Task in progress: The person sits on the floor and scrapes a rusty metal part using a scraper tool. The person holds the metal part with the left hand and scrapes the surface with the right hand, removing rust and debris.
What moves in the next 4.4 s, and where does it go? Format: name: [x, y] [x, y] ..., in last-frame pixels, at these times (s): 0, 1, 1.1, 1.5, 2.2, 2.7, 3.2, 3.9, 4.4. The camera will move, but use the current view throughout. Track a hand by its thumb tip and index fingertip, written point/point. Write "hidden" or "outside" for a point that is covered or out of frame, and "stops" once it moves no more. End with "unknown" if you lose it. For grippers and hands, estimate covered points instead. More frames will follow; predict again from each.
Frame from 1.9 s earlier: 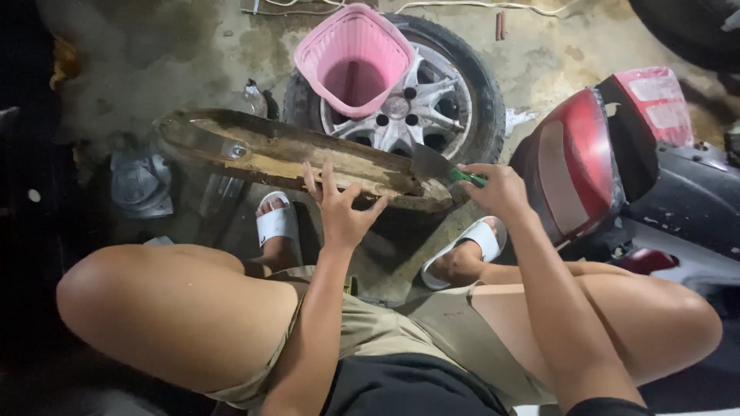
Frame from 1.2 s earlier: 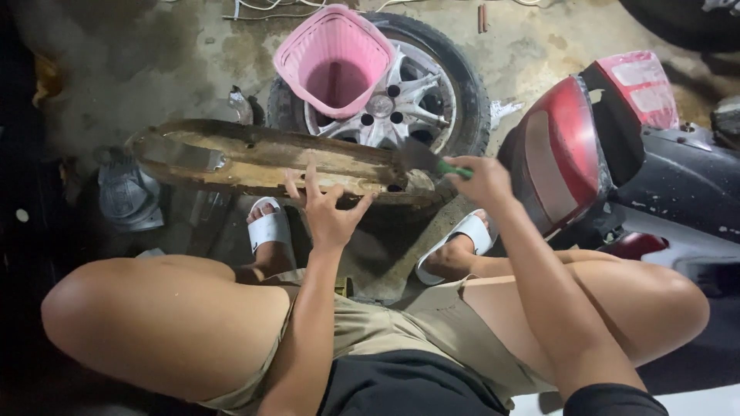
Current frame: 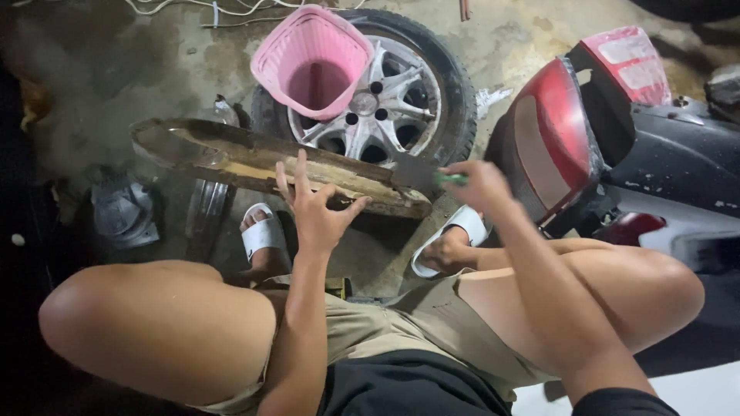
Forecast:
right hand: [444, 190]/[442, 176] [459, 185]/[456, 172] [459, 184]/[455, 173] [461, 186]/[456, 173] [461, 190]/[458, 177] [449, 188]/[445, 175] [451, 192]/[448, 177] [454, 186]/[450, 173] [449, 178]/[446, 166]

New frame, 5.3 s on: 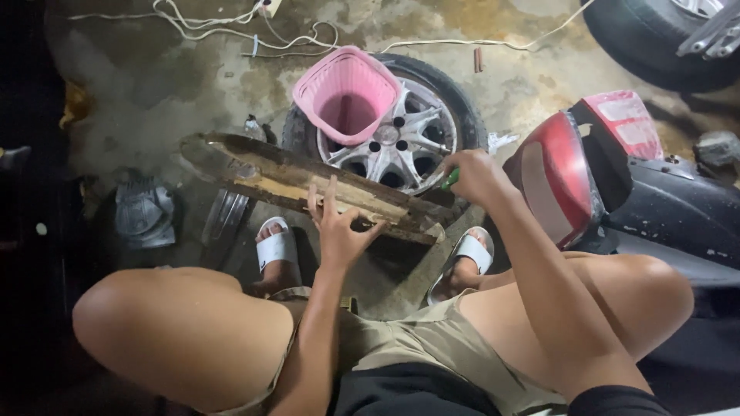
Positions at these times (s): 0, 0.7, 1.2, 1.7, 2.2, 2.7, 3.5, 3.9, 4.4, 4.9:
green-handled scraper: [442, 188] [436, 180] [440, 175] [441, 175] [435, 182] [429, 182] [430, 182] [425, 189] stops
right hand: [456, 187]/[444, 177] [448, 180]/[438, 169] [451, 174]/[443, 163] [448, 180]/[443, 165] [445, 183]/[439, 172] [442, 179]/[436, 168] [439, 179]/[436, 171] [437, 187]/[433, 174] [427, 166]/[426, 159] [436, 179]/[430, 169]

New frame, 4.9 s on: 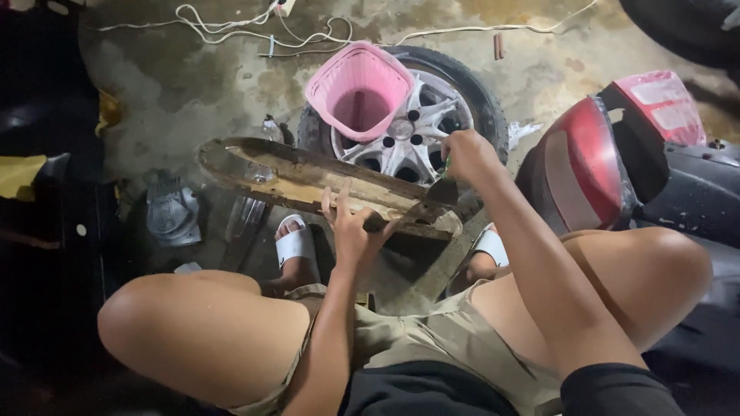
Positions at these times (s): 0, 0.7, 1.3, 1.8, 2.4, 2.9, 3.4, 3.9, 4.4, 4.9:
green-handled scraper: [443, 181] [445, 179] [443, 183] [448, 172] [443, 183] [446, 181] [455, 182] [450, 184] [431, 210] [445, 189]
left hand: [395, 219]/[377, 221] [398, 218]/[371, 221] [397, 230]/[375, 226] [393, 238]/[376, 237] [385, 243]/[374, 238] [364, 224]/[368, 209] [378, 234]/[372, 231] [383, 221]/[369, 202] [392, 235]/[372, 235] [402, 231]/[377, 237]
right hand: [451, 171]/[445, 162] [457, 161]/[446, 155] [452, 167]/[449, 165] [456, 172]/[453, 158] [456, 173]/[449, 165] [453, 160]/[446, 152] [457, 174]/[448, 162] [461, 179]/[451, 171] [438, 202]/[435, 193] [450, 197]/[453, 179]

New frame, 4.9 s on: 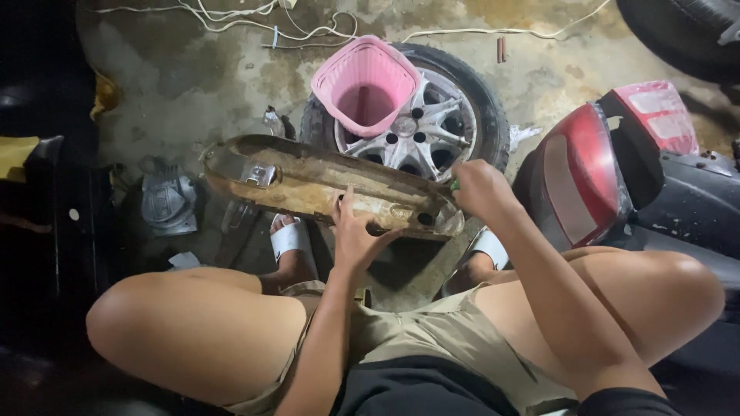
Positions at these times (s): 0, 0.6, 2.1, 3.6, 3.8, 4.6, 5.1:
green-handled scraper: [449, 190] [460, 181] [426, 185] [429, 183] [423, 179] [422, 172] [426, 162]
left hand: [407, 230]/[381, 234] [400, 230]/[380, 227] [403, 231]/[384, 221] [405, 229]/[386, 224] [403, 231]/[385, 227] [402, 236]/[385, 232] [383, 229]/[378, 232]
right hand: [453, 198]/[457, 180] [471, 188]/[468, 171] [429, 186]/[428, 167] [434, 176]/[432, 160] [426, 182]/[424, 165] [425, 169]/[423, 152] [429, 151]/[437, 122]

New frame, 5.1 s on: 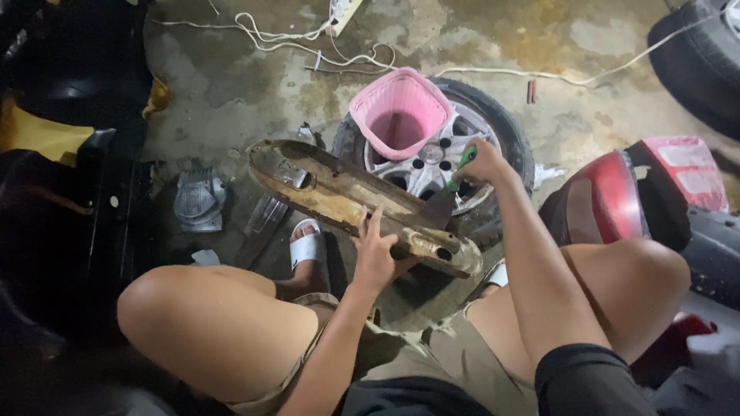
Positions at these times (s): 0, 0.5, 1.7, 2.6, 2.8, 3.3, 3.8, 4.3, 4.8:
long rusty metal chain cover: [361, 208] [363, 207] [363, 208] [391, 216] [380, 222] [384, 226] [383, 225] [384, 217] [385, 214]
green-handled scraper: [450, 190] [429, 190] [443, 184] [494, 221] [495, 216] [496, 214] [490, 213] [495, 219] [473, 228]
left hand: [401, 249]/[395, 251] [424, 257]/[406, 253] [403, 248]/[397, 248] [446, 258]/[447, 256] [445, 260]/[446, 249] [378, 243]/[342, 229] [389, 250]/[360, 264] [407, 223]/[370, 231] [405, 216]/[367, 229]
right hand: [454, 179]/[464, 153] [423, 189]/[423, 161] [451, 170]/[461, 148] [495, 222]/[503, 201] [497, 213]/[506, 196] [500, 205]/[512, 185] [497, 202]/[506, 182] [510, 213]/[531, 209] [489, 237]/[483, 228]

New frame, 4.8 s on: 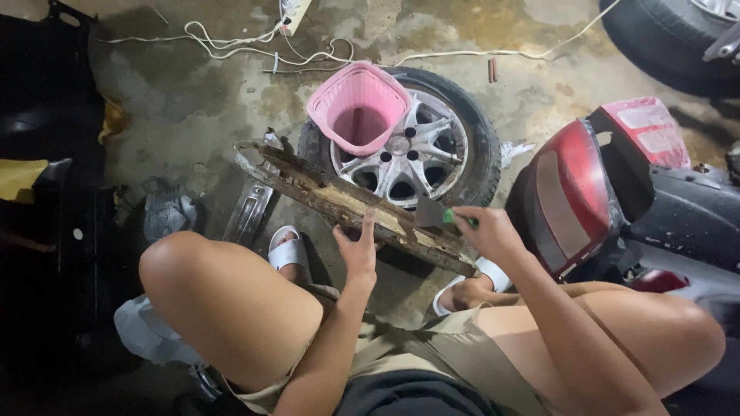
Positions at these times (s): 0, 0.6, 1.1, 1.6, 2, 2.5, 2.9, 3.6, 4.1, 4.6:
green-handled scraper: [442, 215] [444, 222] [421, 212] [440, 222] [415, 208] [431, 218] [426, 216] [417, 213] [416, 210] [423, 216]
right hand: [457, 221]/[451, 214] [461, 234]/[455, 223] [439, 228]/[431, 219] [461, 231]/[453, 220] [435, 219]/[430, 211] [445, 232]/[440, 218] [440, 230]/[437, 223] [432, 226]/[427, 220] [430, 224]/[426, 215] [435, 231]/[433, 222]

